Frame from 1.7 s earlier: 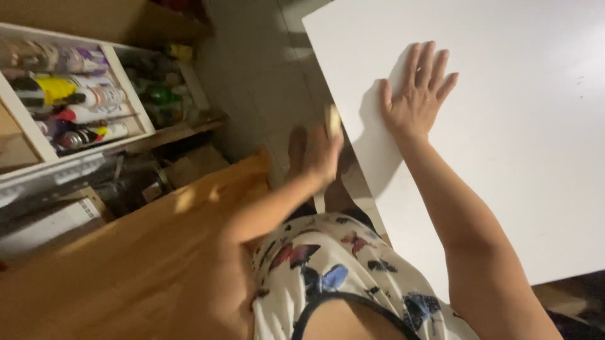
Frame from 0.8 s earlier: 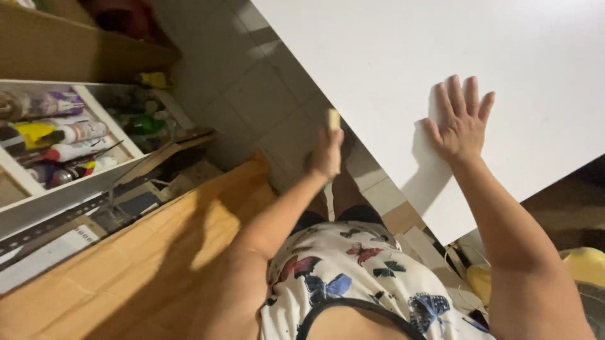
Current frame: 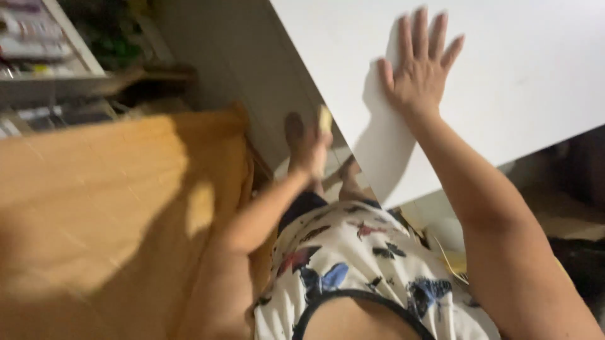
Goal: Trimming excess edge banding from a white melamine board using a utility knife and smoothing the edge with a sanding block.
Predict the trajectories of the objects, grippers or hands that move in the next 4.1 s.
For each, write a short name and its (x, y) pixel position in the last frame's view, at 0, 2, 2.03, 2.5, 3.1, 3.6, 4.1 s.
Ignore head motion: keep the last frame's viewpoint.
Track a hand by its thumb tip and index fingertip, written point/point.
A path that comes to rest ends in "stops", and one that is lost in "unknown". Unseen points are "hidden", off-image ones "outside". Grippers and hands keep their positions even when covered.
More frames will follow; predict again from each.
wooden sanding block: (324, 125) (365, 212) (359, 213) (371, 207) (352, 173) (322, 106) (313, 87)
left hand: (326, 129)/(325, 123) (371, 219)/(358, 201) (371, 218)/(358, 201) (378, 215)/(365, 199) (357, 178)/(354, 173) (324, 112)/(326, 118) (303, 80)/(306, 69)

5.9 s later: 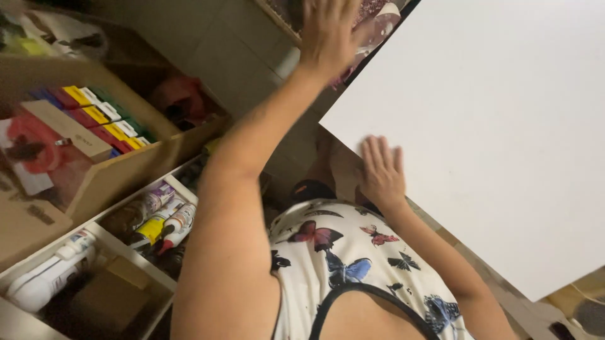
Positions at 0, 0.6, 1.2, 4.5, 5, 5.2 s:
white melamine board: (501, 127) (527, 113) (513, 119) outside (585, 149) (587, 157)
right hand: (364, 169)/(365, 143) (460, 248)/(507, 249) (496, 269)/(527, 284) unknown

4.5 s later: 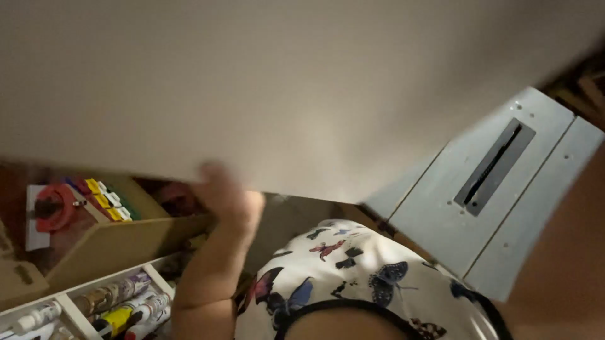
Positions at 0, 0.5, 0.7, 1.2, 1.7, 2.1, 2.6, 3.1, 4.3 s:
white melamine board: (284, 85) (394, 187) (424, 194) (451, 194) (448, 187) (443, 174) (448, 169) (443, 173) (362, 134)
left hand: (238, 173)/(214, 160) (336, 214)/(343, 212) (352, 232)/(344, 238) (376, 252)/(373, 256) (382, 244)/(379, 247) (379, 232)/(377, 237) (380, 226)/(379, 233) (379, 225)/(373, 228) (318, 125)/(309, 113)

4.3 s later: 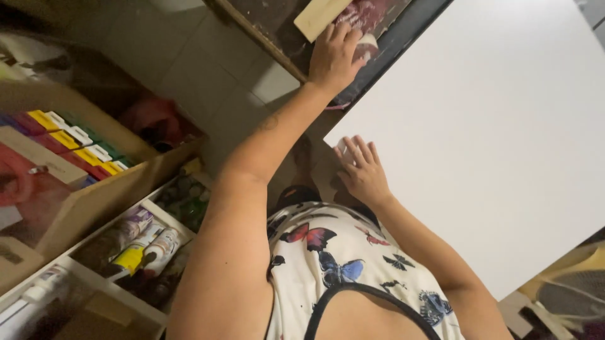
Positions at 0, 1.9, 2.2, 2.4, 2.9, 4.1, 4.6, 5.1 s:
utility knife: hidden hidden hidden (284, 93) (305, 135) (317, 147) (331, 161) (336, 166)
right hand: (339, 171)/(336, 151) (383, 129)/(391, 104) (335, 168)/(328, 145) (339, 164)/(327, 147) (413, 138)/(420, 110) (413, 135)/(418, 108) (415, 138)/(421, 112) (419, 143)/(428, 122)

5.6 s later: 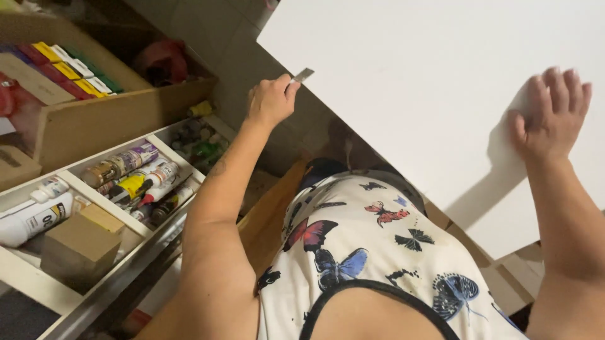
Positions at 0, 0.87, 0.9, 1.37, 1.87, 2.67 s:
utility knife: (294, 81) (312, 95) (313, 96) (372, 149) (405, 179) (423, 200)
left hand: (295, 86)/(284, 94) (312, 98)/(302, 108) (315, 99)/(304, 110) (372, 152)/(360, 156) (402, 182)/(392, 190) (423, 204)/(412, 205)
right hand: (516, 112)/(535, 78) (516, 111)/(537, 77) (517, 111)/(538, 76) (520, 112)/(542, 77) (511, 111)/(530, 112) (534, 188)/(536, 140)

